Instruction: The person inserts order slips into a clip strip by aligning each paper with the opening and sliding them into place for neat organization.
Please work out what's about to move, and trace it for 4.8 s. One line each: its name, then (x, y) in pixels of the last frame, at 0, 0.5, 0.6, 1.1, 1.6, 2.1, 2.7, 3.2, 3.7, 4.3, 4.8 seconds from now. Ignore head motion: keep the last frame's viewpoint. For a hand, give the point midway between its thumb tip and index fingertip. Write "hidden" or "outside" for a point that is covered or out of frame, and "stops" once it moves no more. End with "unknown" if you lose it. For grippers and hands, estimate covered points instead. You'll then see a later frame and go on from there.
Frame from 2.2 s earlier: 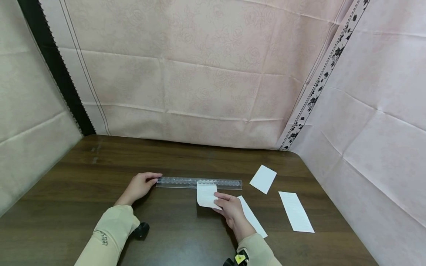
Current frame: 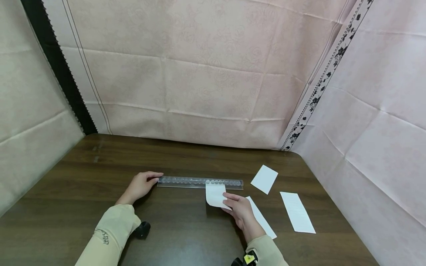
white paper order slip: (216, 195) (218, 195) (218, 195) (221, 196) (222, 196) (225, 196) (228, 196) (231, 196) stops
white paper order slip: (258, 217) (260, 217) (262, 217) (263, 217) (265, 218) (269, 217) (272, 218) (274, 218) (276, 218) (277, 218) (278, 221)
right hand: (221, 198) (223, 198) (224, 198) (225, 199) (227, 199) (231, 199) (233, 199) (236, 199) (238, 199) stops

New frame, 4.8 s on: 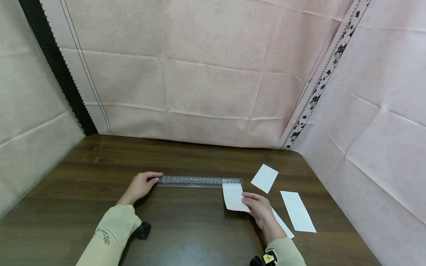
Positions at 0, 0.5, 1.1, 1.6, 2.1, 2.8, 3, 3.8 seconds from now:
white paper order slip: (278, 220) (266, 221) (266, 221) (266, 221) (269, 220) (269, 220) (268, 220) (266, 216)
right hand: (240, 197) (251, 195) (261, 198) (267, 203) (268, 214) (268, 222) (267, 223) (268, 212)

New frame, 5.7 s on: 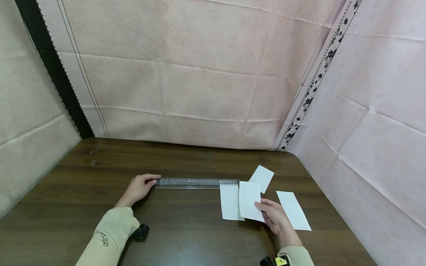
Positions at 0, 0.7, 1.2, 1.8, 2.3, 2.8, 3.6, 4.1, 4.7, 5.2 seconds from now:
white paper order slip: (250, 201) (246, 200) (242, 198) (238, 197) (234, 198) (232, 198) (228, 198) (225, 198) (222, 199) (217, 200)
right hand: (253, 202) (248, 200) (245, 199) (240, 198) (236, 199) (234, 199) (231, 199) (229, 199) (226, 199) (221, 200)

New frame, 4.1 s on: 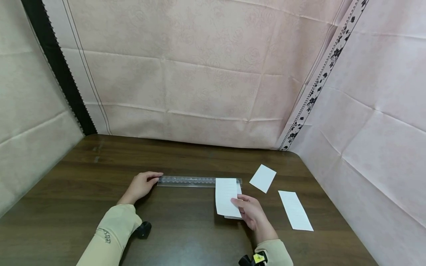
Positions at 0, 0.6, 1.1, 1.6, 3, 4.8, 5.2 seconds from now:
white paper order slip: (227, 197) (224, 198) (219, 198) (217, 199) (205, 197) (193, 196) (190, 195)
right hand: (231, 198) (227, 198) (222, 199) (220, 200) (209, 197) (196, 196) (195, 195)

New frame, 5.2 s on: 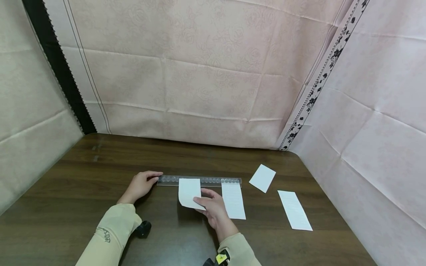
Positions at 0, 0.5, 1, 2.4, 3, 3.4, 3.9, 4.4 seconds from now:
white paper order slip: (190, 194) (187, 195) (183, 195) (176, 197) (172, 198) (169, 199) (166, 199) (162, 199)
right hand: (195, 195) (191, 196) (188, 197) (181, 198) (176, 199) (173, 199) (170, 199) (166, 199)

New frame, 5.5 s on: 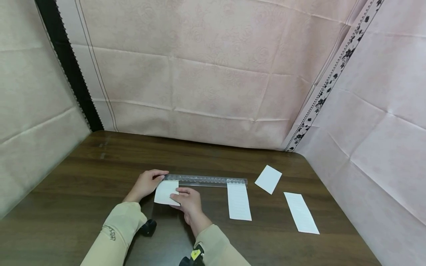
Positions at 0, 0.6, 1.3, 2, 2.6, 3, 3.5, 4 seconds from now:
white paper order slip: (167, 194) (168, 193) (171, 192) (175, 192) (178, 192) (181, 192) (184, 192) (188, 192)
right hand: (170, 193) (171, 192) (174, 192) (178, 192) (181, 193) (184, 193) (188, 193) (191, 193)

